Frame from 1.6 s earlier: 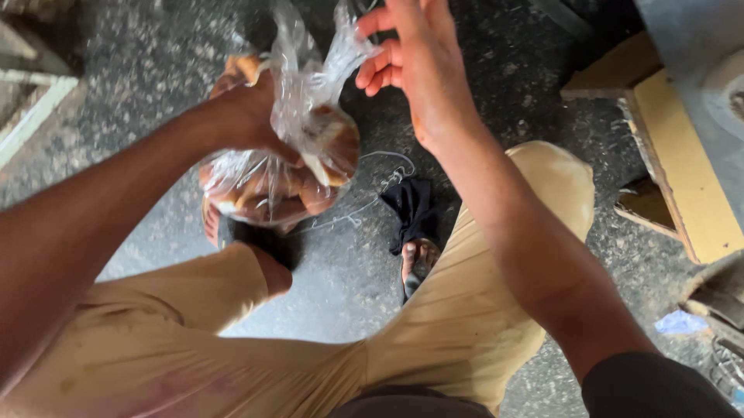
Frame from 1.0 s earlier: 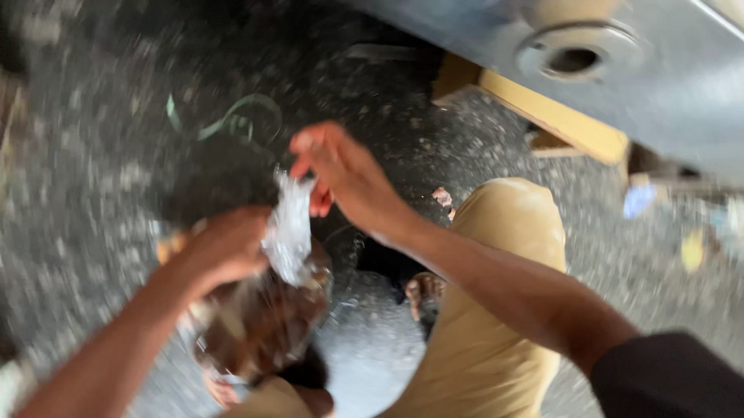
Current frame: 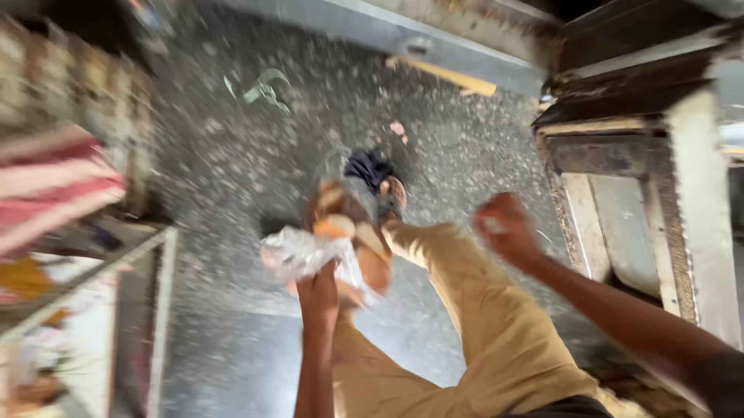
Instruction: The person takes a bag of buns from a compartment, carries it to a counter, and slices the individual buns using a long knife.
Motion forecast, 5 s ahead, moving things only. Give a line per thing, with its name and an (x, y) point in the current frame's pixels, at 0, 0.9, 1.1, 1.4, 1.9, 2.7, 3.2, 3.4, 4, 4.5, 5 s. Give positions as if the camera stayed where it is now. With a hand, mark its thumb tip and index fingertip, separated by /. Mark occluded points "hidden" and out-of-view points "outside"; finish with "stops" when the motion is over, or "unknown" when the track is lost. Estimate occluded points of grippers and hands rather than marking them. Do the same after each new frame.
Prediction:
clear plastic bag of buns: (339, 244) outside outside outside outside outside outside outside outside outside outside
metal oven door with window: (634, 221) (565, 262) (585, 323) (661, 339) (661, 339) hidden hidden hidden hidden hidden hidden
left hand: (332, 257)/(335, 258) outside outside outside outside outside outside outside outside outside outside
right hand: (475, 222)/(478, 218) (620, 327)/(613, 329) (597, 411)/(571, 400) outside outside outside outside outside outside outside outside

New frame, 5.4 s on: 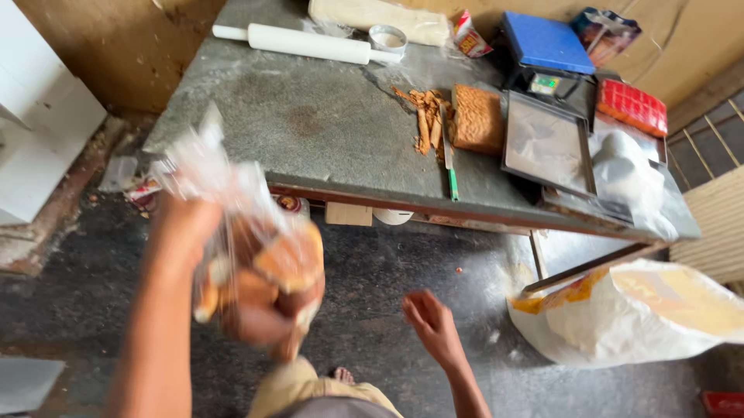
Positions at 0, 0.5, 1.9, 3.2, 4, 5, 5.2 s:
clear plastic bag of buns: (256, 265) (259, 97) (271, 97) (286, 111) (288, 100) stops
round brown bun: hidden hidden hidden hidden (294, 64) (336, 58) (353, 40)
left hand: (233, 166)/(228, 156) (278, 72)/(261, 65) (294, 66)/(295, 64) (215, 76)/(223, 74) (271, 58)/(249, 57) (269, 43)/(244, 26) (290, 21)/(278, 11)
right hand: (407, 302)/(405, 300) (342, 159)/(343, 155) (341, 102)/(334, 91) (367, 60)/(375, 67) (312, 88)/(316, 95) (333, 72)/(344, 59) (347, 53)/(363, 43)

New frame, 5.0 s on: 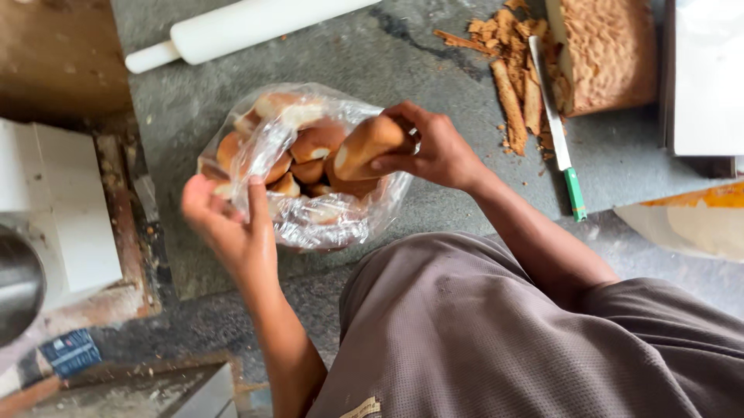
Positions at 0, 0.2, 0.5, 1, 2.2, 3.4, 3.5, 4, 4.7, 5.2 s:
long knife with green handle: (556, 128) (556, 128) (556, 128) (556, 128) (554, 117) (288, 83) (281, 88) (306, 14) (258, 88) (330, 80)
round brown bun: (371, 146) (400, 131) (408, 156) (382, 151) (376, 172) (245, 138) (221, 145) (293, 128) (179, 90) (262, 81)
left hand: (251, 181)/(196, 176) (275, 172)/(239, 154) (345, 173)/(345, 142) (370, 164)/(341, 125) (362, 159)/(354, 130) (227, 119)/(204, 102) (197, 122)/(172, 104) (298, 113)/(227, 78) (168, 82)/(140, 67) (261, 64)/(216, 59)
right hand: (374, 169)/(379, 118) (395, 153)/(413, 99) (427, 162)/(431, 127) (457, 202)/(452, 162) (556, 177)/(572, 162) (393, 165)/(408, 176) (392, 172)/(407, 181) (394, 135)/(413, 148) (376, 161)/(388, 167) (397, 157)/(411, 176)

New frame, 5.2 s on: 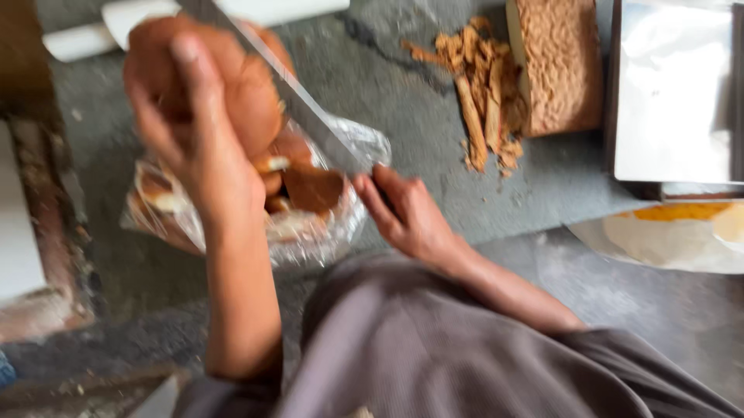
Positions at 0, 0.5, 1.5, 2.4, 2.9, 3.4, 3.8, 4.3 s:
long knife with green handle: (291, 87) (276, 73) (167, 51) (329, 52) (438, 24) (484, 26) (483, 21) (558, 30)
round brown bun: (212, 87) (262, 115) (240, 84) (316, 121) (350, 110) (365, 126) (359, 141) (263, 40)
left hand: (210, 71)/(155, 53) (245, 107)/(201, 70) (142, 96)/(132, 52) (231, 142)/(231, 87) (346, 134)/(342, 82) (430, 131)/(395, 78) (432, 101)/(403, 76) (256, 31)/outside
right hand: (362, 174)/(376, 192) (340, 169)/(359, 181) (289, 180)/(313, 186) (350, 159)/(365, 179) (443, 125)/(441, 151) (455, 113)/(457, 91) (466, 104)/(456, 93) (531, 92)/(517, 102)

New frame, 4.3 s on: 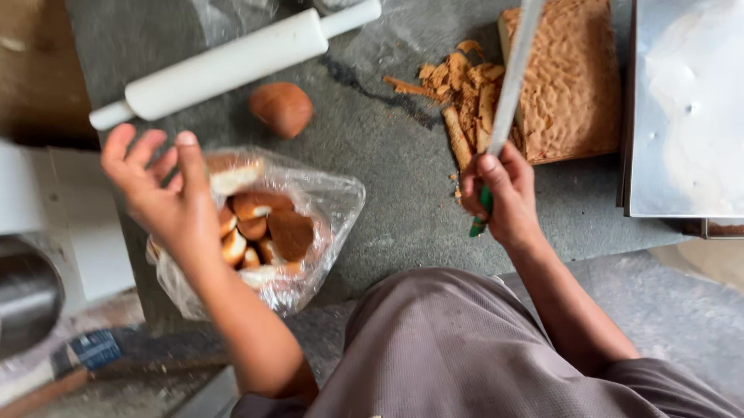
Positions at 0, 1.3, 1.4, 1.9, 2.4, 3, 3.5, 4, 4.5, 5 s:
long knife with green handle: (510, 93) (505, 132) (488, 129) (325, 164) (252, 191) (234, 240) (223, 259) (197, 263) (199, 251) (237, 227)
round brown bun: (291, 233) (252, 237) (231, 245) (261, 237) (228, 243) (182, 280) (138, 317) (115, 317) (152, 288) (213, 247)
left hand: (195, 143)/(122, 133) (268, 243)/(238, 216) (240, 251)/(207, 222) (235, 254)/(236, 230) (239, 262)/(220, 204) (133, 290)/(151, 238) (88, 328)/(113, 267) (69, 318)/(94, 255) (110, 311)/(127, 251) (171, 264)/(186, 217)
right hand: (484, 160)/(476, 166) (482, 205)/(481, 212) (472, 204)/(471, 213) (369, 240)/(377, 249) (330, 275)/(353, 279) (324, 300)/(353, 300) (321, 310)/(349, 307) (302, 320)/(328, 316) (301, 303)/(326, 298) (326, 284)/(348, 281)

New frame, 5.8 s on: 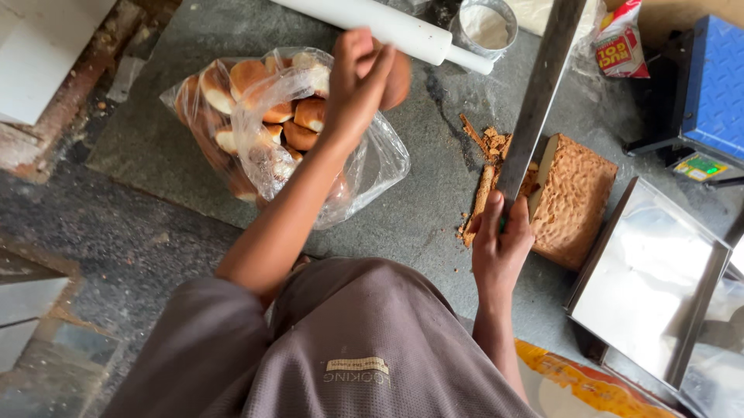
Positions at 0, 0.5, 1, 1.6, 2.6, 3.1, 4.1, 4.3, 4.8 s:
long knife with green handle: (537, 104) (481, 82) (473, 103) (369, 111) (415, 52) (367, 66) (550, 135) (540, 130) (522, 117)
round brown bun: hidden (335, 118) (334, 101) (343, 142) (390, 128) (389, 123) (367, 116) stops
left hand: (390, 47)/(374, 35) (331, 94)/(320, 84) (334, 85)/(309, 88) (309, 94)/(337, 99) (376, 85)/(388, 92) (356, 82)/(369, 94) (378, 100)/(371, 100) (347, 139)/(330, 104) (319, 146)/(320, 105)
right hand: (494, 193)/(486, 211) (464, 187)/(465, 210) (460, 198)/(457, 216) (390, 196)/(398, 216) (416, 176)/(414, 196) (393, 181)/(403, 201) (500, 198)/(490, 217) (492, 198)/(485, 214) (475, 199)/(471, 219)

